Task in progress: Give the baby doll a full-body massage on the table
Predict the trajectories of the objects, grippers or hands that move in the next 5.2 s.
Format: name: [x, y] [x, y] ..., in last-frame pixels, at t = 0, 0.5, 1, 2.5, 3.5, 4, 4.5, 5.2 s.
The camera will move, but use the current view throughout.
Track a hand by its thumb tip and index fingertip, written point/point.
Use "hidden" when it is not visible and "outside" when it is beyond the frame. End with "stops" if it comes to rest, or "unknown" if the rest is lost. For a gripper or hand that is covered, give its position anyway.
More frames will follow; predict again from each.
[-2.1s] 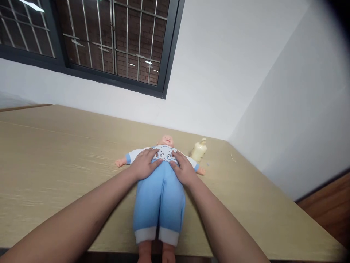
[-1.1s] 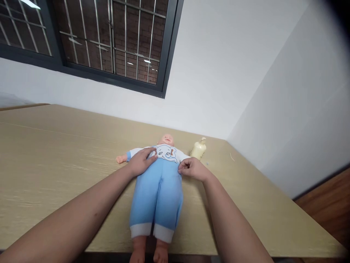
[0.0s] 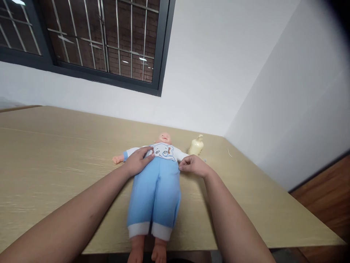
baby doll in blue and white outfit: [156, 175] [157, 175] [157, 175] [157, 177] [157, 176] [158, 177] [157, 179] [155, 190]
left hand: [154, 154]/[154, 148] [154, 154]/[154, 148] [154, 154]/[154, 147] [154, 154]/[154, 148] [155, 154]/[154, 148] [148, 149]/[146, 145] [145, 147]/[140, 156] [147, 136]/[146, 140]
right hand: [180, 168]/[181, 170] [184, 162]/[185, 164] [179, 160]/[180, 166] [207, 161]/[205, 160] [211, 157]/[210, 159] [203, 148]/[202, 154] [171, 160]/[173, 153] [176, 142]/[174, 143]

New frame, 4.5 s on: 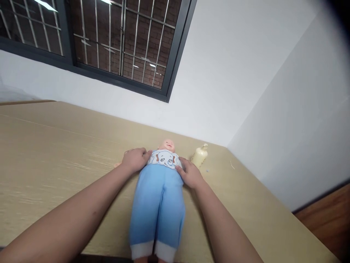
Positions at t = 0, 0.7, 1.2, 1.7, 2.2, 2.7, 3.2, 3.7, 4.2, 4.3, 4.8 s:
baby doll in blue and white outfit: [161, 184] [158, 195] [159, 198] [158, 202] [157, 199] [157, 200] [156, 202] stops
left hand: [152, 151]/[146, 159] [155, 140]/[153, 143] [162, 146]/[163, 148] [167, 151]/[165, 147] [167, 151]/[165, 149] [164, 150]/[164, 148] [165, 151]/[165, 149] [167, 152]/[165, 149] [163, 152]/[165, 149] [163, 152]/[165, 148] [167, 152]/[163, 149]
right hand: [177, 166]/[178, 159] [182, 149]/[179, 150] unknown

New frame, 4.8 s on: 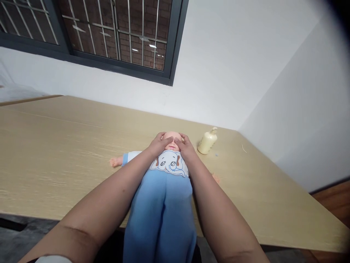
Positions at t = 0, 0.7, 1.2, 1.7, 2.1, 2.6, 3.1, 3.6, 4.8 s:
left hand: [173, 137]/[169, 135] [171, 141]/[169, 135] [172, 138]/[170, 135] [170, 140]/[171, 134] [174, 139]/[170, 133] [169, 140]/[169, 133] [174, 141]/[169, 133] [171, 139]/[170, 134] [172, 149]/[172, 136]
right hand: [176, 139]/[179, 134] [176, 142]/[179, 134] [177, 140]/[179, 135] [179, 142]/[179, 135] [175, 140]/[179, 135] [180, 143]/[180, 135] [175, 141]/[180, 135] [179, 141]/[179, 135] [172, 151]/[177, 136]

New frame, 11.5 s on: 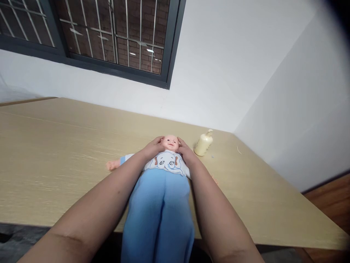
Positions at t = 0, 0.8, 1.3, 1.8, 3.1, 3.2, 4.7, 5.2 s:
baby doll in blue and white outfit: [164, 186] [163, 185] [163, 180] [170, 178] stops
left hand: [167, 149]/[168, 139] [165, 147]/[166, 138] [167, 138]/[167, 136] [174, 129]/[171, 135] unknown
right hand: [174, 150]/[177, 137] [176, 148]/[176, 138] [178, 139]/[176, 140] [200, 130]/[198, 126] [174, 131]/[172, 117] [160, 140]/[160, 120] [148, 158]/[159, 118] [152, 152]/[157, 124]

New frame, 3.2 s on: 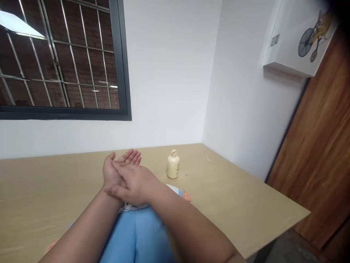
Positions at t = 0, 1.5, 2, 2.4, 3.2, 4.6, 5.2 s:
left hand: [115, 151]/[133, 149] [104, 149]/[123, 146] [97, 147]/[113, 145] [109, 150]/[125, 149] [107, 150]/[124, 148] [112, 150]/[126, 148] [121, 184]/[127, 184]
right hand: [108, 188]/[109, 163] [86, 221]/[103, 163] [95, 210]/[104, 169] [93, 210]/[108, 162] [101, 198]/[109, 164] [105, 193]/[114, 168] outside/[100, 233]

